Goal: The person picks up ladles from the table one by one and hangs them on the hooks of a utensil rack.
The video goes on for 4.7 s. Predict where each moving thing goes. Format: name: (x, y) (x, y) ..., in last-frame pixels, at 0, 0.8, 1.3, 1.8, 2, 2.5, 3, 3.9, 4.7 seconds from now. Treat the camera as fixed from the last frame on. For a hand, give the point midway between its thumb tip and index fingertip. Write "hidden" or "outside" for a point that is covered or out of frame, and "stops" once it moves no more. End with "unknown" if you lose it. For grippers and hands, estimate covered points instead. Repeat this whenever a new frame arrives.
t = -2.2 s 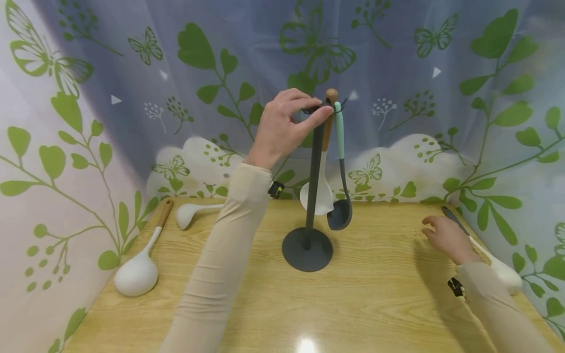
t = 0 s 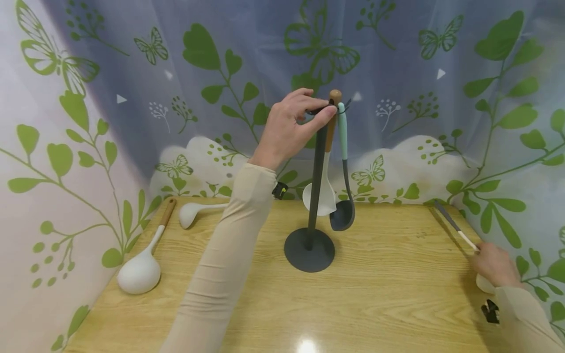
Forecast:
cream ladle with dark grey handle: (471, 243) (449, 226) (433, 217) (417, 208) (413, 207) (408, 204) (403, 200) (403, 186) (391, 183)
right hand: (466, 253) (446, 232) (430, 224) (413, 214) (409, 213) (405, 213) (400, 209) (400, 198) (388, 196)

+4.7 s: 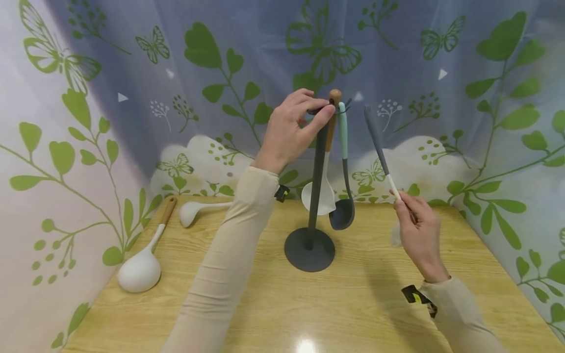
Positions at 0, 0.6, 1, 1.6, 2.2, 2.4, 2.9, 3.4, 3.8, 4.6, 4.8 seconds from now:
cream ladle with dark grey handle: (392, 183) (386, 183) (382, 181) (383, 181) (382, 180) (381, 181) (370, 184) (360, 186) (358, 185) (348, 184) (348, 184)
right hand: (388, 196) (385, 196) (382, 196) (384, 194) (386, 193) (384, 193) (371, 199) (358, 204) (355, 203) (347, 202) (348, 197)

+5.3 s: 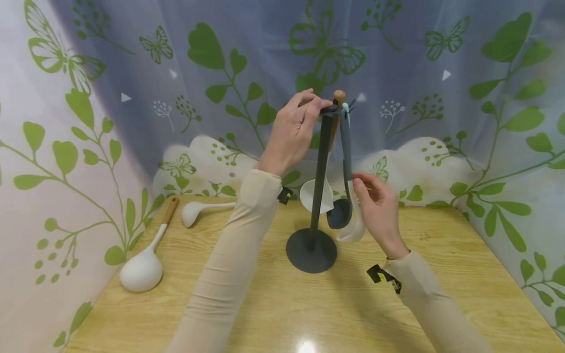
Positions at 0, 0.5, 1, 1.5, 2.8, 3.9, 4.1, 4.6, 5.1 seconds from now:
left hand: (323, 108) (321, 106) (318, 105) (316, 101) (314, 100) (285, 142) (284, 151) (278, 172) (267, 191)
right hand: (350, 177) (348, 117) (332, 108) (325, 110) stops

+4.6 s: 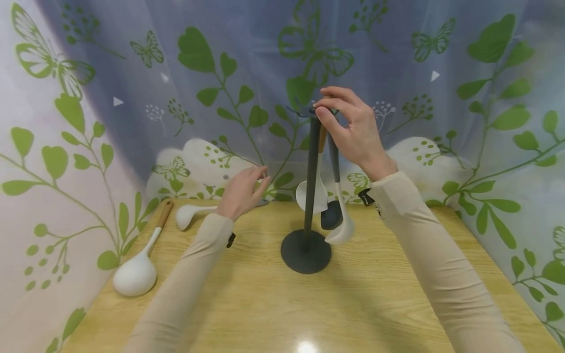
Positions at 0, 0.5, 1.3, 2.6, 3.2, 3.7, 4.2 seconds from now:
white ladle with light grey handle: (213, 209) (213, 209) (213, 209) (224, 210) (227, 212) (231, 206) (234, 199)
left hand: (271, 174) (260, 193) (236, 203) (222, 213) (224, 215) (229, 212) (230, 207)

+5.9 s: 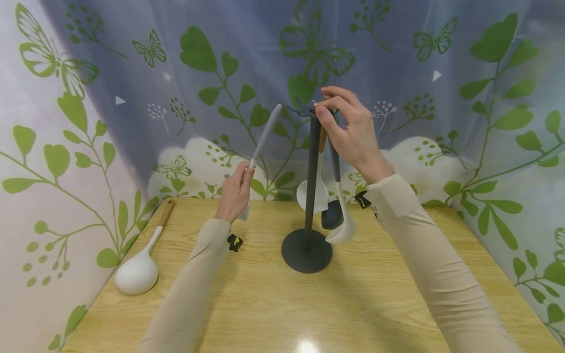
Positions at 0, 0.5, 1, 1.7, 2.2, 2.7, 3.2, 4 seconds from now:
white ladle with light grey handle: (252, 165) (261, 159) (265, 158) (270, 161) (272, 163) (278, 164) (282, 162) (289, 160)
left hand: (256, 170) (265, 165) (269, 163) (273, 166) (275, 169) (281, 172) (283, 171) (288, 171)

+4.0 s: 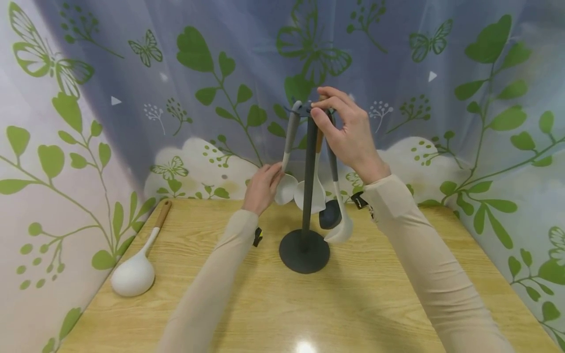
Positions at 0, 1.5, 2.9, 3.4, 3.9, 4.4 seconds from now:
left hand: (285, 171) (267, 188) (236, 208) (214, 208) (190, 213) (164, 225)

